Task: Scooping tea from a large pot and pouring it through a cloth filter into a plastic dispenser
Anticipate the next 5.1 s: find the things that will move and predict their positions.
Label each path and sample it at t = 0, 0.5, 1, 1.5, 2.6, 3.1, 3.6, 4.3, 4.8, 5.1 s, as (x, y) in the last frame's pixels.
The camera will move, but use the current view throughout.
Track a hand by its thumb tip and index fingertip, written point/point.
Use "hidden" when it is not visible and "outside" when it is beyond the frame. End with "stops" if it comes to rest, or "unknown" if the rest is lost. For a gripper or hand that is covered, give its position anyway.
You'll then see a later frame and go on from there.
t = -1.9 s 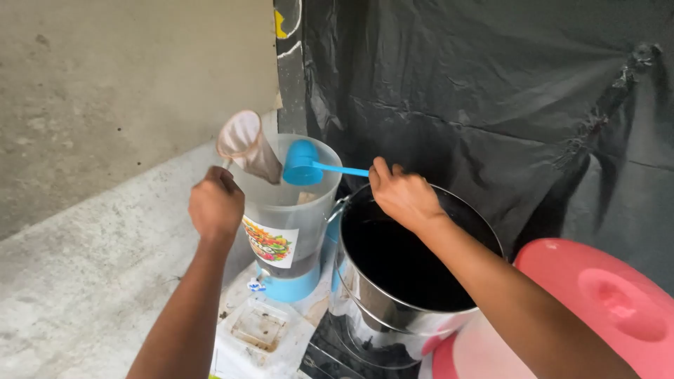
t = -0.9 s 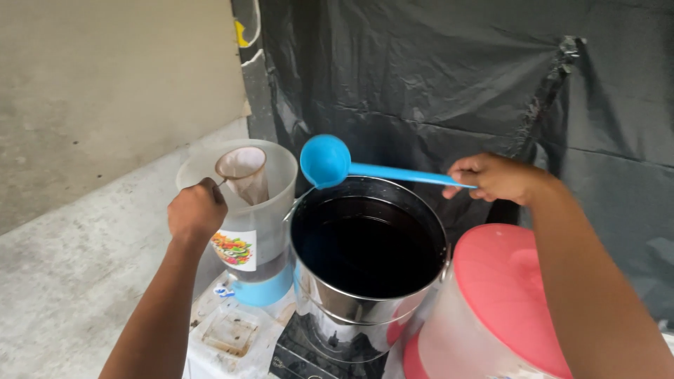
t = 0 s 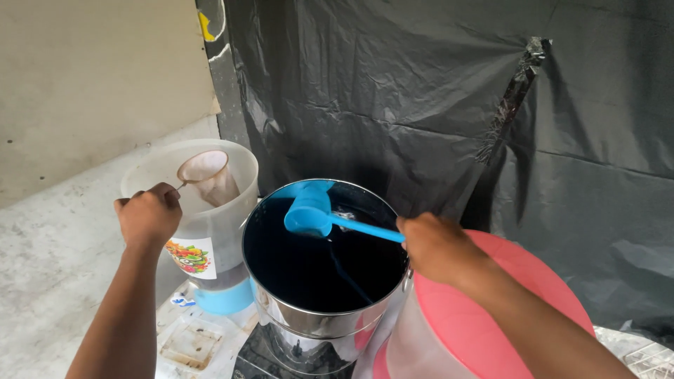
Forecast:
blue plastic ladle: (333, 219) (332, 236) (323, 236) (326, 226) (328, 216) (327, 217) (309, 220) (305, 239) (309, 240) (314, 228)
left hand: (162, 202)/(176, 203) (177, 200)/(183, 200) (174, 202)/(181, 201) (169, 204)/(185, 201) (162, 200)/(173, 200) stops
right hand: (416, 246)/(411, 248) (395, 244)/(400, 245) (379, 232)/(401, 243) (389, 219)/(426, 238) (388, 219)/(408, 229) (396, 240)/(405, 239) (378, 258)/(396, 264) (376, 269)/(385, 274) (370, 252)/(383, 252) (382, 232)/(400, 243)

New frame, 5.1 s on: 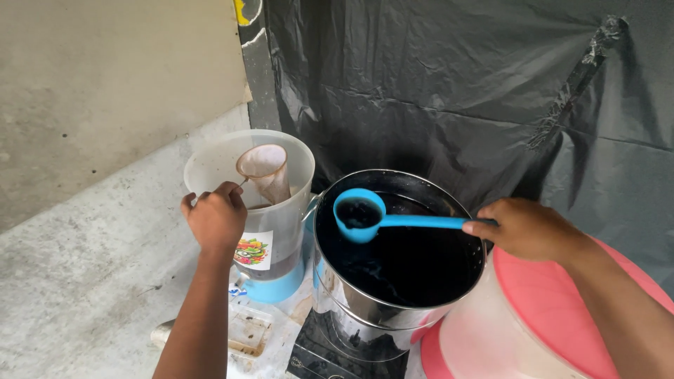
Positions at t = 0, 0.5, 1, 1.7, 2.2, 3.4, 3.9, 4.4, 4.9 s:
blue plastic ladle: (388, 221) (402, 194) (396, 175) (304, 122) (289, 129) (289, 129) (285, 131) (282, 135) (280, 137)
cloth filter with wire handle: (265, 171) (271, 175) (268, 173) (254, 175) (254, 177) stops
right hand: (466, 225)/(481, 236) (489, 202)/(525, 225) (488, 171)/(519, 195) (359, 118)/(375, 134) (336, 130)/(355, 130) (337, 143)/(354, 143) (333, 147)/(350, 144) (334, 153)/(348, 146) (336, 157)/(346, 139)

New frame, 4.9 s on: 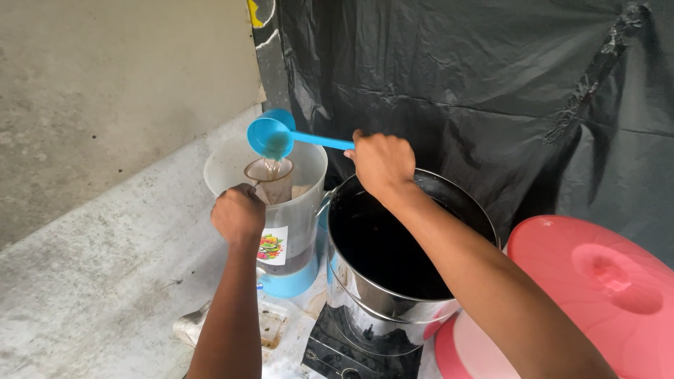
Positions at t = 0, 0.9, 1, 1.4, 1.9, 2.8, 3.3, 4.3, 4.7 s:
blue plastic ladle: (296, 136) (319, 107) (339, 113) (404, 178) (404, 223) (402, 245) (413, 222) (412, 166) (404, 155)
right hand: (351, 155)/(361, 137) (388, 137)/(392, 132) (414, 135)/(419, 133) (505, 178)/(503, 182) (494, 223)/(482, 219) (482, 239)/(476, 233) (490, 224)/(490, 217) (509, 161)/(509, 179) (489, 147)/(494, 165)

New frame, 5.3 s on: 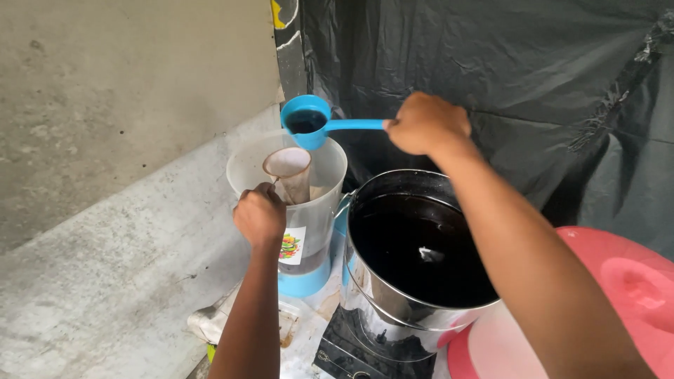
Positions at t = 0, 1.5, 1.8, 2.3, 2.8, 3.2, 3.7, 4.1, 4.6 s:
blue plastic ladle: (333, 124) (317, 132) (317, 132) (316, 131) (313, 128) (312, 131) (341, 124) (416, 163) (451, 218)
right hand: (389, 124)/(399, 133) (370, 148)/(379, 139) (371, 151)/(378, 138) (373, 153)/(379, 140) (373, 155)/(375, 143) (376, 158)/(377, 148) (411, 157)/(411, 153) (521, 179)/(522, 191) (551, 216)/(532, 210)

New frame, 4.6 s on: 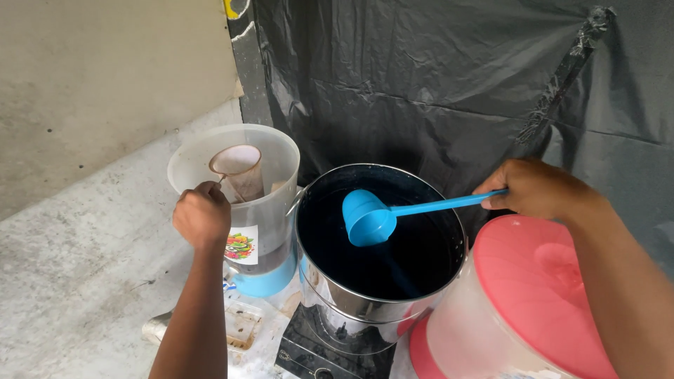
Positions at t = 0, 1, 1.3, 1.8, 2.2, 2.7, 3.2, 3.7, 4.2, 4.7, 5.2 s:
blue plastic ladle: (398, 211) (392, 232) (390, 227) (394, 203) (389, 169) (380, 179) (323, 131) (281, 121) (274, 130) (266, 132) (264, 130)
right hand: (488, 205)/(473, 199) (463, 219)/(461, 211) (459, 220)/(463, 212) (466, 197)/(483, 195) (472, 170)/(485, 180) (456, 171)/(469, 185) (392, 117)/(406, 132) (328, 119)/(345, 123) (320, 132)/(334, 134) (307, 137)/(323, 134) (309, 138)/(324, 138)

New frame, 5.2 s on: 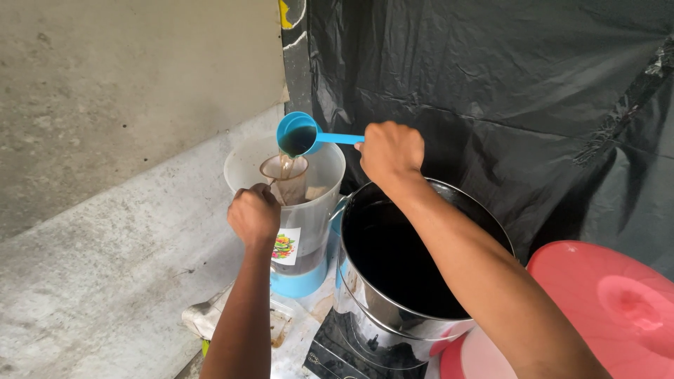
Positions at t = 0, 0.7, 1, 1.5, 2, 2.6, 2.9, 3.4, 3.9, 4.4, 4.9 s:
blue plastic ladle: (321, 137) (320, 132) (320, 130) (315, 133) (308, 129) (340, 131) (363, 143) (364, 158) (372, 149) (360, 153) (340, 182)
cloth filter with wire handle: (286, 177) (287, 179) (287, 177) (286, 176) (288, 175) (288, 169) (287, 170) (287, 170) (286, 168) (270, 141) (271, 129)
left hand: (264, 194)/(268, 194) (265, 194)/(267, 194) (264, 193)/(267, 193) (264, 193)/(267, 192) (264, 193)/(266, 192) (265, 192)/(267, 189) (264, 193)/(266, 190) (262, 192)/(265, 190) (260, 187)/(261, 189) (237, 161)/(243, 164) (238, 151)/(244, 152)
right hand: (364, 146)/(379, 148) (366, 148)/(376, 144) (369, 148)/(378, 142) (365, 150)/(372, 141) (372, 153)/(375, 147) (392, 174)/(401, 171) (419, 179)/(422, 186) (422, 192)/(425, 200) (432, 187)/(434, 192) (421, 192)/(423, 197) (394, 197)/(401, 217)

